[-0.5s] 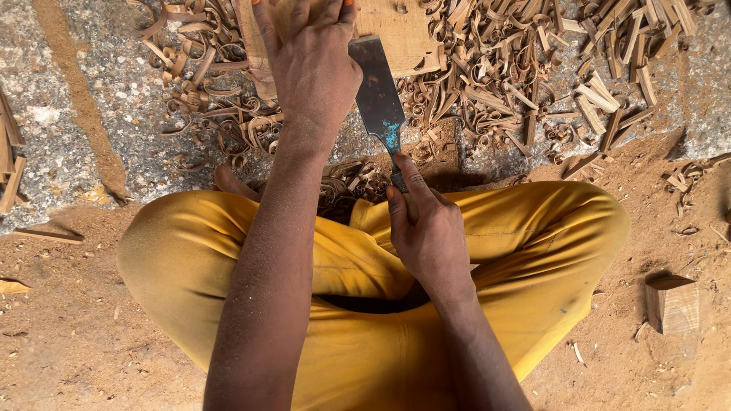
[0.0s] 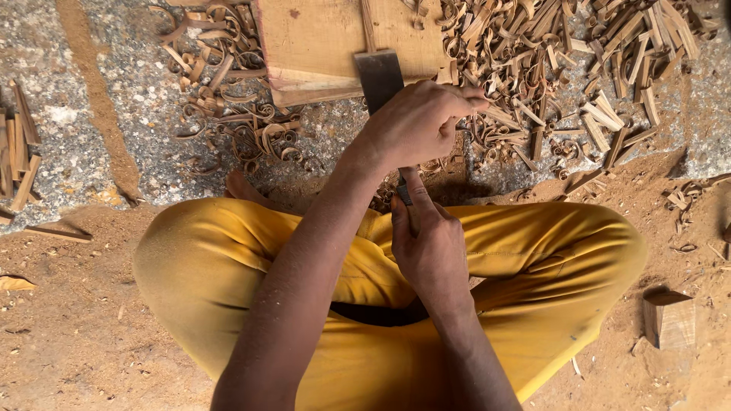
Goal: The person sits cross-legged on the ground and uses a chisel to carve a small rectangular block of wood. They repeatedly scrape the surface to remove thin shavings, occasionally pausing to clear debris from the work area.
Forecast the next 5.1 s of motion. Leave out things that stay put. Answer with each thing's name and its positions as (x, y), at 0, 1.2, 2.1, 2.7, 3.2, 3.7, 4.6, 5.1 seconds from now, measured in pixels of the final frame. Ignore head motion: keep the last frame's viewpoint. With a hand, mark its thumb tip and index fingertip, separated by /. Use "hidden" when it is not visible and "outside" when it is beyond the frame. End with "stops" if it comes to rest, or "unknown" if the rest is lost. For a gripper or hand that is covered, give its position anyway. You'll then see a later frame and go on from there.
wide flat chisel: (394, 143) (375, 44) (450, 110) (434, 142) (433, 145) (427, 154) (408, 148) (409, 149)
left hand: (441, 129)/(473, 121) (441, 13)/(433, 29) (381, 52)/(372, 10) (367, 52)/(382, 12) (361, 56)/(379, 19) (355, 69)/outside (355, 65)/outside (355, 61)/outside
right hand: (395, 202)/(410, 162) (372, 121)/(378, 91) (439, 162)/(453, 131) (429, 200)/(444, 166) (428, 204)/(443, 168) (424, 218)/(442, 175) (407, 215)/(422, 175) (407, 215)/(422, 176)

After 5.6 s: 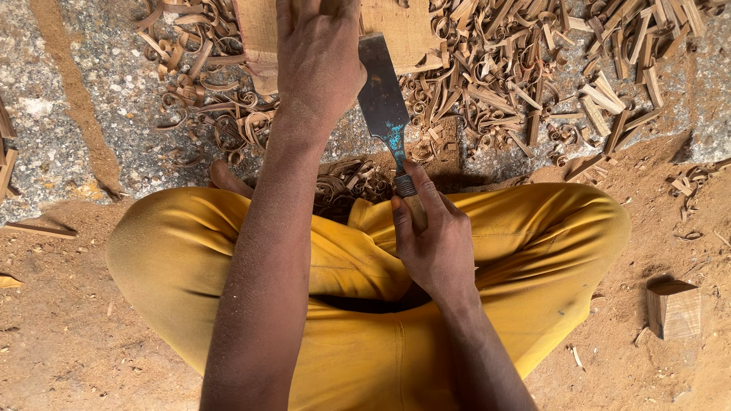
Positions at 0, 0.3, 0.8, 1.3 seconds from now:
left hand: (340, 47)/outside (337, 48)/outside (340, 50)/outside (399, 84)/(433, 19)
right hand: (395, 202)/(407, 163) (405, 192)/(416, 157) (414, 179)/(422, 147) (399, 187)/(409, 152)

